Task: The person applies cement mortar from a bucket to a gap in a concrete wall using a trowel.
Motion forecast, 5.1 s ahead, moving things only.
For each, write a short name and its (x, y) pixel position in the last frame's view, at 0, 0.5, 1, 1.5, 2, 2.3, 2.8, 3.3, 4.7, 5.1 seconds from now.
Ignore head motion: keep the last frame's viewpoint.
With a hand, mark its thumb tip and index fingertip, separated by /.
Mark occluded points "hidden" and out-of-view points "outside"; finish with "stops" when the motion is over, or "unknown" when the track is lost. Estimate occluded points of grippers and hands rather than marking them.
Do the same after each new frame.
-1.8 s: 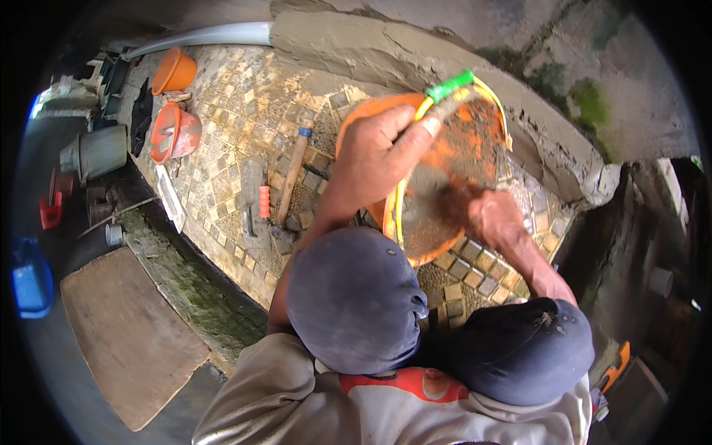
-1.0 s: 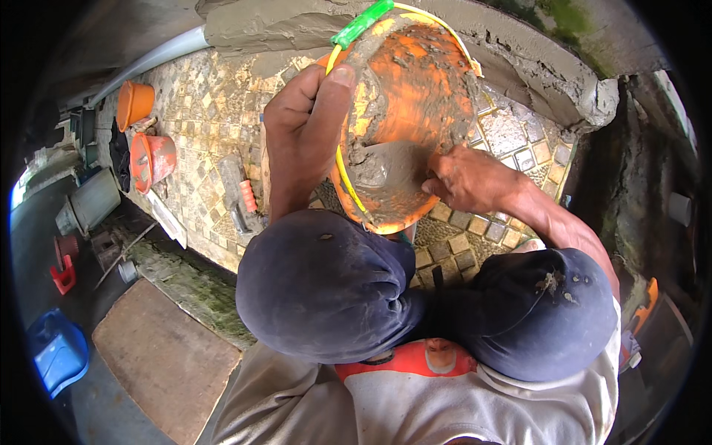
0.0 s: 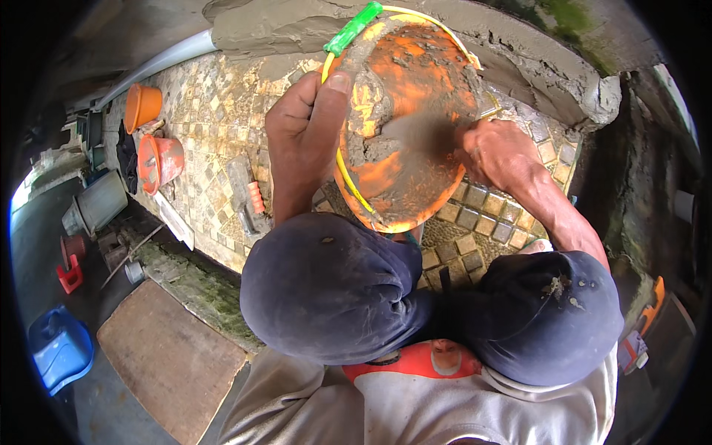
orange bucket with yellow and green handle: (405, 120) (396, 112) (304, 139) (278, 158) stops
pointed metal trowel: (421, 133) (387, 172) (388, 61) outside (307, 3) outside outside outside (340, 33) (391, 39)
left hand: (339, 78)/(346, 106) (329, 80)/(345, 84) (220, 170)/(237, 154) (246, 214)/(263, 195) (295, 240)/(302, 242) (295, 238)/(303, 241) (299, 235)/(303, 236) (298, 234)/(305, 239) (296, 239)/(297, 239) (303, 246)/(300, 249)
right hand: (467, 157)/(477, 156) (427, 200)/(436, 187) (451, 94)/(447, 98) outside (337, 1)/outside outside (353, 0)/outside (350, 3)/outside (358, 72)/(373, 66) (404, 82)/(417, 74)

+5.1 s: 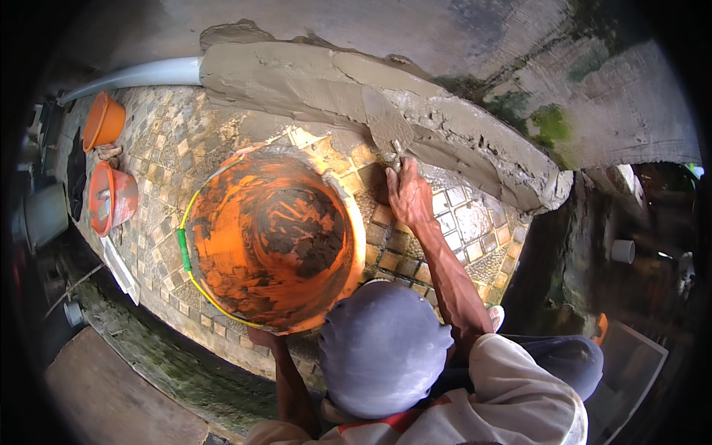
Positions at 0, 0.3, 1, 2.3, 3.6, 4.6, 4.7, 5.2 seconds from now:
pointed metal trowel: (387, 123) (413, 126) (496, 140) (495, 190) (436, 166) (489, 190) (498, 187) (525, 186)
left hand: (261, 315)/(256, 317) (252, 313)/(243, 321) (255, 314)/(237, 322) (255, 302)/(249, 314) (254, 301)/(238, 309) (248, 299)/(235, 306) stops
right hand: (391, 170)/(403, 163) (417, 177)/(427, 172) (507, 183)/(513, 177) (520, 232)/(522, 218) (457, 198)/(461, 188) (504, 224)/(508, 216) (511, 221)/(516, 212) (543, 219)/(546, 207)

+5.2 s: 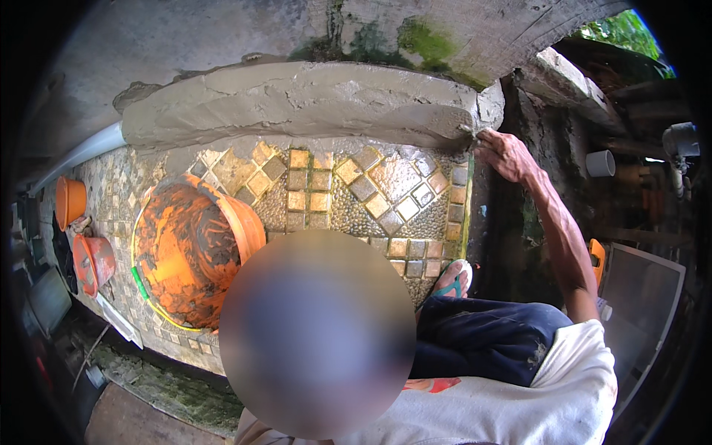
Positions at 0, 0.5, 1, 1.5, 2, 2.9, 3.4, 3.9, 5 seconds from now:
pointed metal trowel: (447, 123) (471, 109) (446, 122) (495, 137) (408, 115) (233, 109) (190, 118) (170, 104) (158, 128)
left hand: (224, 313)/(217, 321) (224, 310)/(217, 318) (223, 308)/(216, 315) (221, 307)/(215, 313) (224, 309)/(218, 314) (224, 319)/(232, 321) (233, 316)/(240, 320) stops
right hand: (479, 152)/(481, 138) (494, 154)/(495, 156) (457, 168)/(465, 174) (492, 171)/(488, 177) (409, 148)/(402, 160) (256, 131)/(277, 135) (220, 115)/(215, 95) (191, 99)/(193, 78) (189, 127)/(179, 115)

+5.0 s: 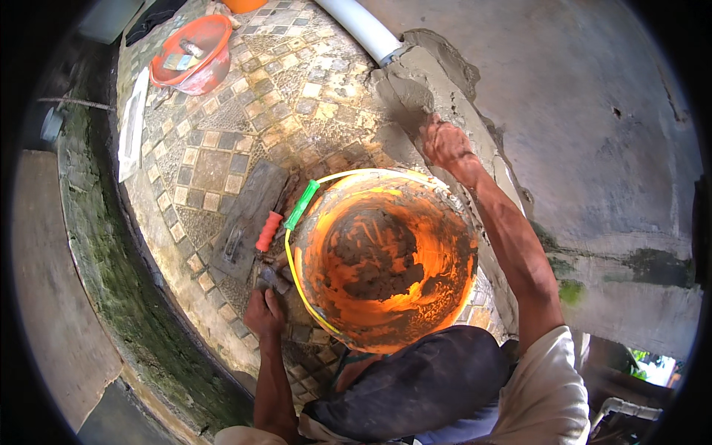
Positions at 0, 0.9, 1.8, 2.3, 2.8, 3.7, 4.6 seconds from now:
pointed metal trowel: (409, 96) (458, 97) (488, 178) (520, 263) (533, 307) (469, 134) (435, 213)
left hand: (269, 290)/(268, 294) (268, 290)/(267, 295) (260, 287)/(259, 290) (259, 284)/(251, 278) (262, 287)/(255, 283) (265, 288)/(266, 294) (271, 285)/(265, 286)
right hand: (429, 136)/(432, 117) (469, 125)/(473, 136) (489, 244)/(493, 207) (520, 308)/(524, 295) (530, 331)/(530, 335) (482, 168)/(493, 159) (494, 265)/(496, 236)

